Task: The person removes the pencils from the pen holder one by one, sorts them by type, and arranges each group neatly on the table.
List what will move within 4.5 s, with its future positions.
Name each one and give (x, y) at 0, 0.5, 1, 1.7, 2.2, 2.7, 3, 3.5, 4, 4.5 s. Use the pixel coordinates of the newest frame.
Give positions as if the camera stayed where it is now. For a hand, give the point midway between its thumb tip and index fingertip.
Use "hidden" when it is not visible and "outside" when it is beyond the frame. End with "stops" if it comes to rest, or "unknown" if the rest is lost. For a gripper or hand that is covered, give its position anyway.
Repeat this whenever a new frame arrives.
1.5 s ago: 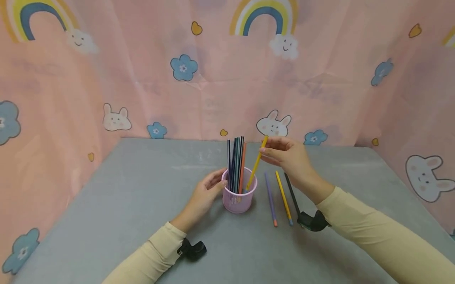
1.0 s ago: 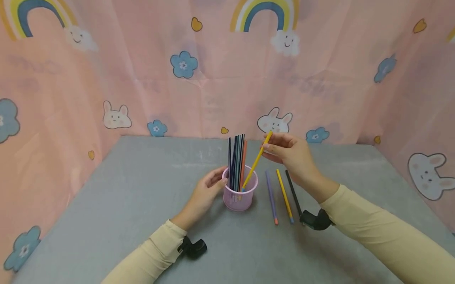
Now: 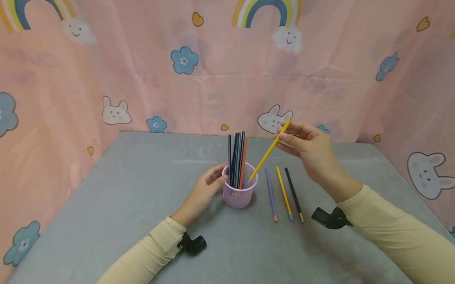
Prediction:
yellow pencil with blue eraser: (269, 152) (286, 153) (295, 161) (313, 166) (315, 173) (317, 179) (316, 186) (313, 191) (310, 193) (307, 194)
right hand: (284, 130) (300, 129) (308, 135) (324, 140) (317, 147) (319, 153) (315, 161) (312, 168) (308, 171) (304, 173)

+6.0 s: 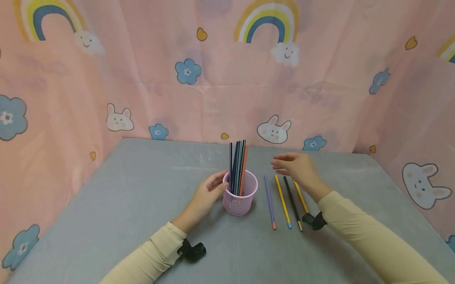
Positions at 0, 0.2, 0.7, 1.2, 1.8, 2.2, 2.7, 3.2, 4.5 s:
orange pencil with yellow eraser: (243, 175) (243, 175) (243, 175) (243, 175) (243, 175) (243, 175) (253, 169) (264, 159) (309, 161)
right hand: (279, 159) (272, 160) (263, 159) (257, 161) (252, 156) (251, 155) (262, 149) (276, 139) (317, 142)

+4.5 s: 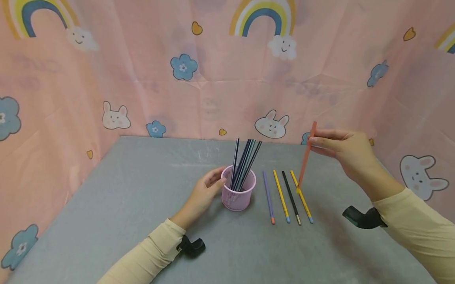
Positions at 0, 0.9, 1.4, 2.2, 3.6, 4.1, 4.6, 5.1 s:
orange pencil with yellow eraser: (306, 156) (325, 176) (321, 190) (313, 192) stops
right hand: (314, 136) (324, 156) (318, 167) (309, 171) (283, 162) (268, 167) (262, 172) (259, 175)

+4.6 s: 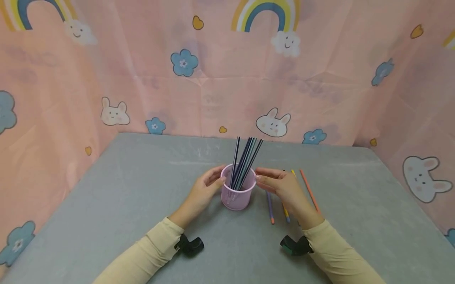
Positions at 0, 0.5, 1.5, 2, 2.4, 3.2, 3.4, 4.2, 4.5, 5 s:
dark blue striped pencil: (234, 166) (234, 166) (234, 166) (234, 166) (235, 167) (233, 160) (233, 155) (225, 144) (218, 147) (213, 166)
left hand: (233, 171) (233, 172) (235, 164) (240, 153) (242, 150) (241, 143) (241, 138) (233, 121) (227, 126) (223, 144)

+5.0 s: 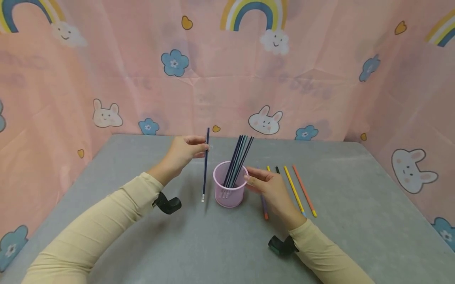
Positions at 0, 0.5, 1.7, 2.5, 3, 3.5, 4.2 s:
dark blue striped pencil: (205, 165) (202, 175) (200, 186) stops
left hand: (215, 143) (212, 155) (210, 168) (209, 170) (208, 169) (213, 153) (230, 146)

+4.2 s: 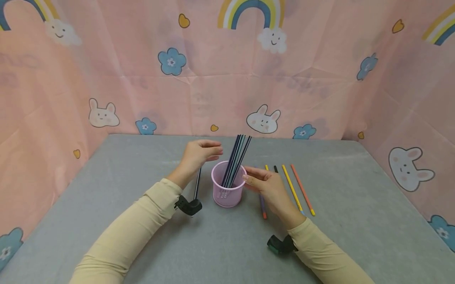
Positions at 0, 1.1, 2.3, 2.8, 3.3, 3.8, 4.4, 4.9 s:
dark blue striped pencil: (230, 162) (230, 162) (231, 154) (229, 146) (222, 142) (209, 147) (195, 159) (189, 166)
left hand: (228, 146) (242, 149) (241, 139) (238, 129) (230, 123) (219, 126) (206, 138) (200, 147)

